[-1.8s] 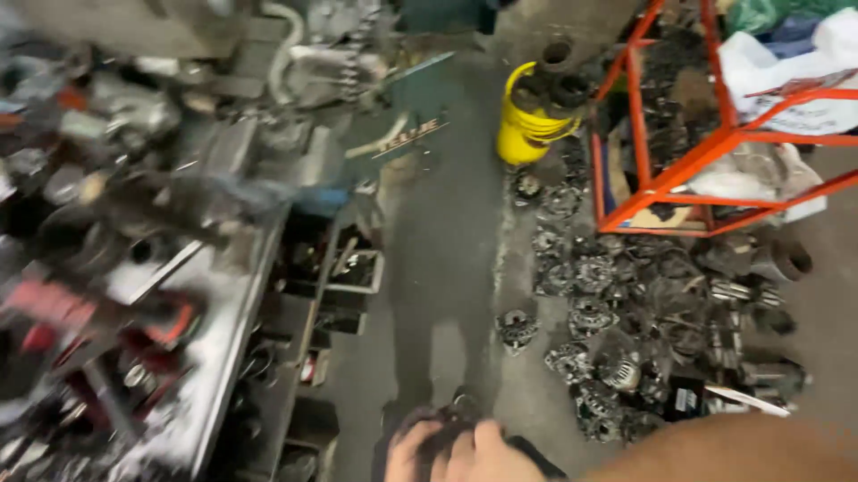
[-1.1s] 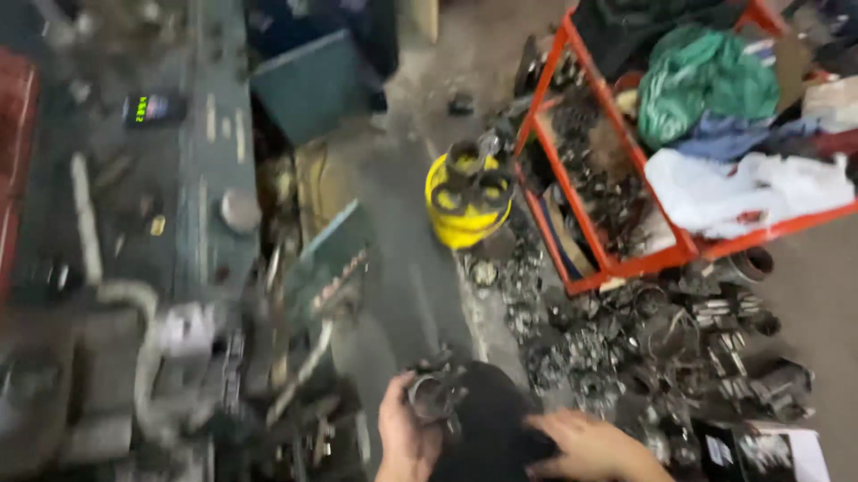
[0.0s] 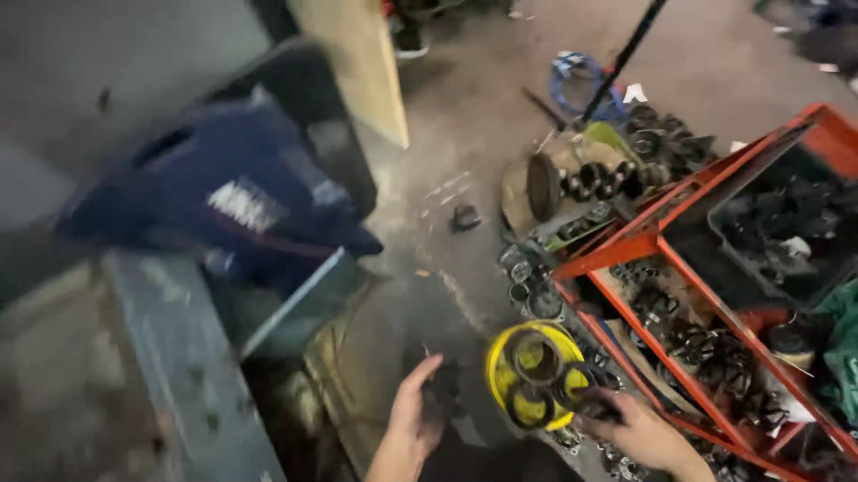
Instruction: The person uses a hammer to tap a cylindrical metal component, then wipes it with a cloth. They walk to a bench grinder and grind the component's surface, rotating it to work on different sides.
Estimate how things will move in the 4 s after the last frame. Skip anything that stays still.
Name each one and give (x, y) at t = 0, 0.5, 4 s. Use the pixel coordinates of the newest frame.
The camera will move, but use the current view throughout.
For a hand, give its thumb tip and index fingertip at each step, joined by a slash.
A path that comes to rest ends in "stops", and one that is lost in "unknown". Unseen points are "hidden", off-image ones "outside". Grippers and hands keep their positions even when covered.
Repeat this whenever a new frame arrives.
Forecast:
small ring-shaped metal housing: (440, 388) (414, 237) hidden
left hand: (437, 363)/(448, 358) (416, 228)/(414, 215) outside
right hand: (583, 428)/(580, 406) (531, 354)/(541, 339) outside

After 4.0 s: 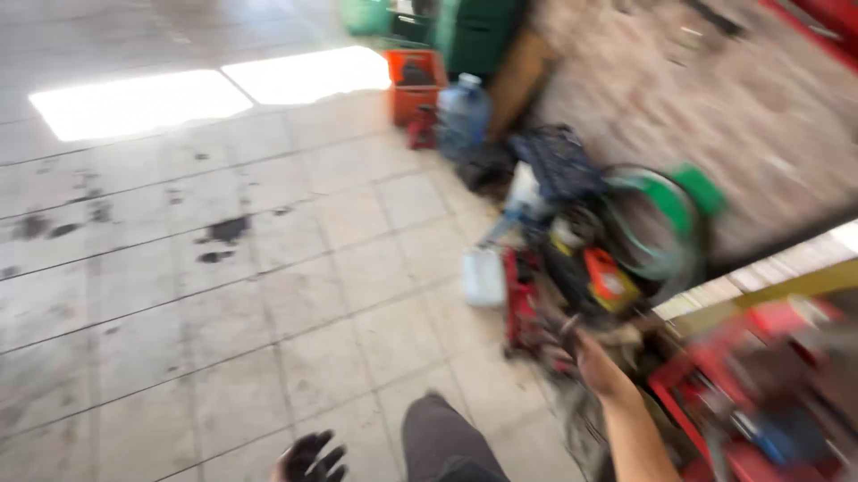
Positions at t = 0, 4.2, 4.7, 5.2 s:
left hand: (298, 433)/(311, 422) outside unknown
right hand: (570, 337)/(541, 314) outside outside outside

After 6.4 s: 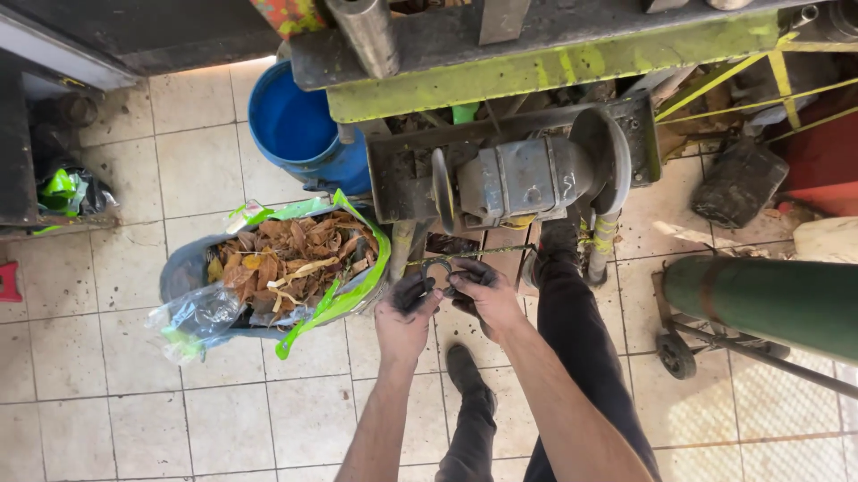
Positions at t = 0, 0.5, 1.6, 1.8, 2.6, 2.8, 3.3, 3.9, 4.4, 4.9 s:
small ring-shaped metal housing: (436, 278) (443, 268) (449, 269) (439, 270) (436, 259) (436, 260) (441, 267) (447, 276) stops
left hand: (441, 288)/(421, 278) (447, 268)/(429, 260) (454, 265)/(435, 253) (444, 279)/(430, 266) (449, 264)/(440, 253) (454, 260)/(444, 249) (456, 261)/(443, 252) (458, 278)/(443, 266) (454, 282)/(433, 272) (463, 268)/(454, 269)
right hand: (449, 279)/(454, 266) (452, 258)/(444, 263) (455, 257)/(452, 265) (454, 259)/(448, 270) (451, 255)/(440, 268) (446, 254)/(435, 266) (448, 259)/(436, 266) (454, 269)/(441, 276) (465, 258)/(458, 273) (451, 254)/(446, 261)

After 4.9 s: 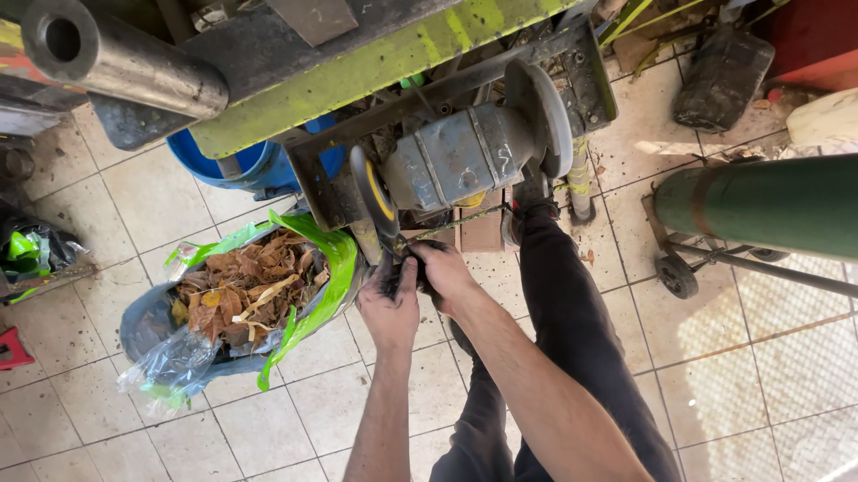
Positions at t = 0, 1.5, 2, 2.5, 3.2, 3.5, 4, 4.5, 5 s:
right hand: (406, 241)/(405, 248) (420, 263)/(414, 260) (408, 262)/(405, 263) (417, 266)/(405, 265) (427, 256)/(414, 254) (419, 256)/(404, 247) (406, 248)/(400, 244) (407, 252)/(403, 253) (412, 245)/(410, 247)

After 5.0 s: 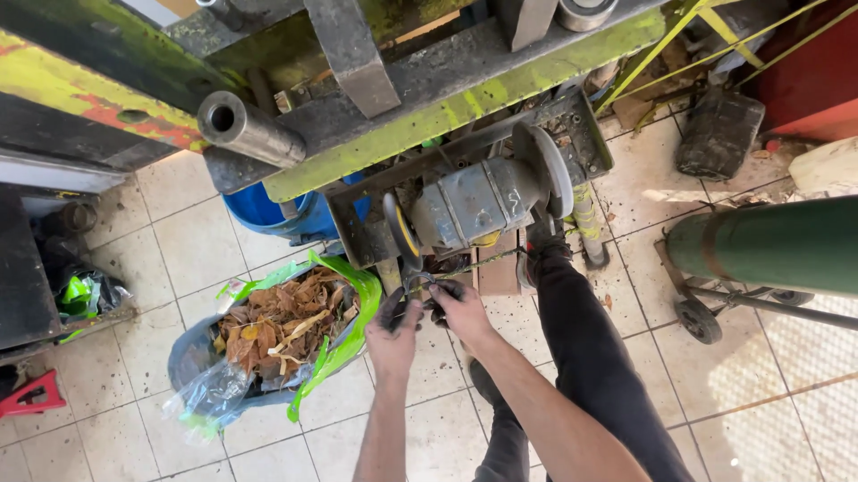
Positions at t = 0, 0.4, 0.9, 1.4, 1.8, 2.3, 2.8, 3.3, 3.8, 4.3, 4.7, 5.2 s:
left hand: (418, 304)/(403, 292) (430, 297)/(421, 289) (430, 291)/(418, 282) (422, 310)/(421, 302) (433, 303)/(406, 286) (432, 294)/(415, 280) (423, 307)/(414, 299) (429, 293)/(419, 286) (428, 296)/(425, 293) (441, 291)/(425, 288) (434, 290)/(421, 289) (430, 294)/(419, 288)

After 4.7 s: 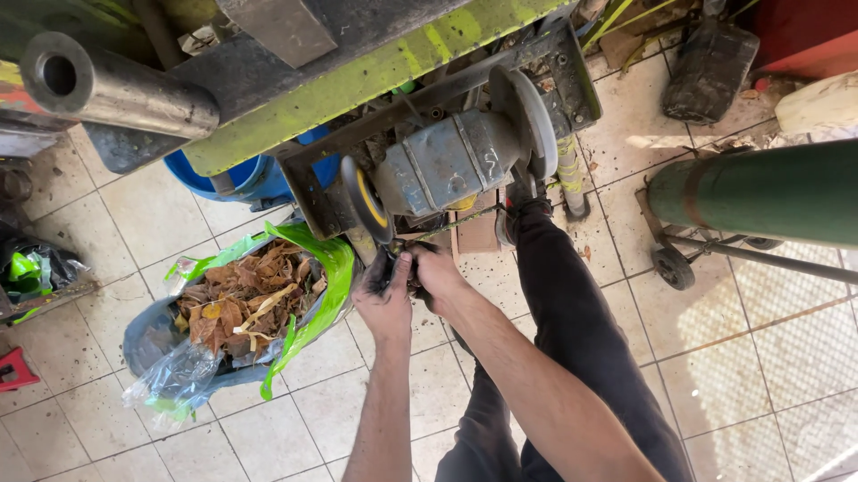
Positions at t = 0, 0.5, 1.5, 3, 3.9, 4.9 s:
left hand: (410, 252)/(396, 252) (405, 257)/(393, 251) (383, 275)/(379, 266) (407, 278)/(401, 271) (402, 262)/(393, 258) (411, 256)/(396, 251)

